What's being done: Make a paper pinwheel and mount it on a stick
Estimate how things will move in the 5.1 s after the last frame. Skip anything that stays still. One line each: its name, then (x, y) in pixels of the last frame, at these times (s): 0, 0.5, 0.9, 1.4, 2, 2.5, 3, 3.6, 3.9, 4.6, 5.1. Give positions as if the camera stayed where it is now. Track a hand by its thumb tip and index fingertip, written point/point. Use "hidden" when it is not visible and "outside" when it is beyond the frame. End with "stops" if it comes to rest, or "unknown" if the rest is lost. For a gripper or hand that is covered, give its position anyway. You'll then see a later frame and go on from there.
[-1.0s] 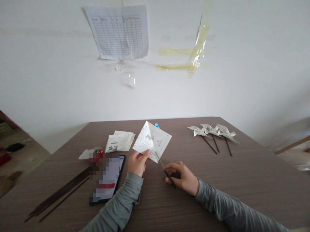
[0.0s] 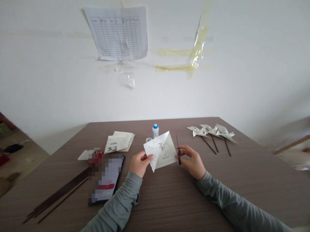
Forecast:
printed paper square with diagonal slits: (160, 150) (164, 143) (162, 145) (163, 144) (161, 144) (156, 141) (148, 137) stops
black-handled scissors: (179, 151) (181, 149) (176, 154) (176, 153) (174, 155) (173, 159) (170, 162) (165, 171) stops
left hand: (155, 155)/(154, 153) (158, 155)/(152, 156) (157, 154)/(153, 154) (162, 156)/(157, 159) (166, 159)/(159, 162) (158, 155)/(153, 158) (153, 152)/(149, 153) (153, 152)/(149, 152) stops
right hand: (173, 156)/(175, 150) (174, 153)/(178, 147) (169, 158)/(173, 152) (169, 157)/(172, 152) (166, 158)/(172, 153) (165, 161)/(171, 158) (165, 167)/(166, 165) (160, 180)/(162, 175) stops

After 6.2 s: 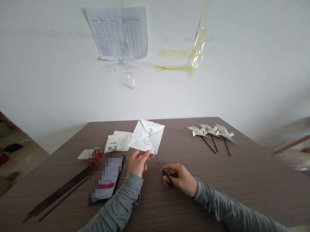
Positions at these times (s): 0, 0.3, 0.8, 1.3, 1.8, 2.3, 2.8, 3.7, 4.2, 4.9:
printed paper square with diagonal slits: (147, 136) (146, 136) (146, 136) (148, 136) (148, 136) (149, 137) (149, 137) (152, 138) stops
left hand: (152, 152)/(146, 152) (153, 150)/(147, 151) (153, 150)/(148, 151) (155, 151)/(149, 151) (155, 151)/(149, 151) (155, 152)/(150, 153) (154, 152)/(150, 153) (157, 154)/(151, 154) stops
right hand: (157, 179)/(160, 175) (156, 180)/(160, 175) (156, 182)/(160, 174) (156, 179)/(160, 173) (155, 179)/(161, 173) (155, 177)/(160, 171) (155, 177)/(160, 172) (155, 174)/(160, 170) stops

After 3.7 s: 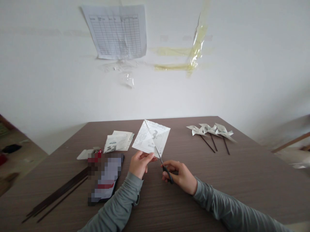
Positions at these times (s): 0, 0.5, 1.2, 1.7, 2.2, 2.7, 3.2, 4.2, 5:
printed paper square with diagonal slits: (152, 137) (152, 137) (153, 138) (154, 139) (155, 139) (155, 139) (154, 139) (159, 149) (164, 147)
black-handled scissors: (163, 166) (163, 165) (164, 165) (164, 164) (164, 164) (164, 164) (170, 159) (179, 151) (181, 149)

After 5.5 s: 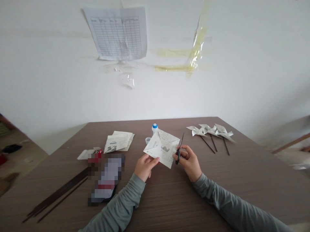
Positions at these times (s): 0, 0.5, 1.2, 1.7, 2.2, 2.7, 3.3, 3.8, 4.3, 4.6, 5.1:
printed paper square with diagonal slits: (162, 148) (161, 146) (148, 138) (144, 139) (145, 138) (144, 138) (145, 138) stops
black-handled scissors: (180, 150) (177, 152) (173, 162) (165, 169) stops
left hand: (161, 159)/(158, 155) (163, 162)/(159, 160) (152, 153)/(148, 156) (150, 151)/(146, 155) (151, 151)/(146, 155) (150, 151)/(146, 154) (151, 151)/(146, 154) (151, 151)/(147, 152) (151, 151)/(146, 152) stops
right hand: (170, 154)/(177, 150) (168, 155)/(175, 150) (166, 162)/(167, 159) (160, 174)/(163, 173) (161, 175)/(162, 174) (160, 177)/(161, 174) (159, 177)/(161, 173) (159, 177)/(161, 174) (159, 178)/(161, 173) stops

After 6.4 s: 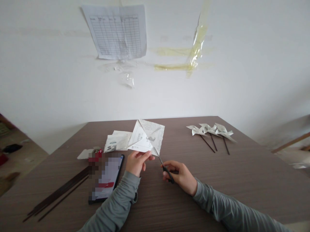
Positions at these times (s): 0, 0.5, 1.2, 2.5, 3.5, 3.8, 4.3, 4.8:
printed paper square with diagonal slits: (147, 137) (147, 137) (149, 138) (151, 139) stops

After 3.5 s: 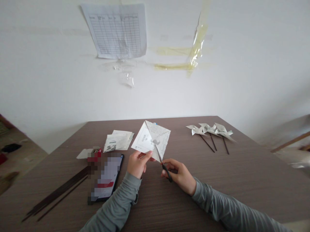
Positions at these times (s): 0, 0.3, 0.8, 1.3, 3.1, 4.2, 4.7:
printed paper square with diagonal slits: (152, 140) (152, 140) (152, 140) (153, 140) (155, 147) (164, 159) (164, 158)
black-handled scissors: (163, 164) (163, 164) (163, 164) (163, 164) hidden (170, 154) (166, 157)
left hand: (155, 152)/(150, 153) (156, 152)/(151, 154) (156, 152)/(151, 154) (156, 152)/(151, 154) (151, 154)/(150, 155) (156, 164)/(159, 157) (156, 165)/(158, 157)

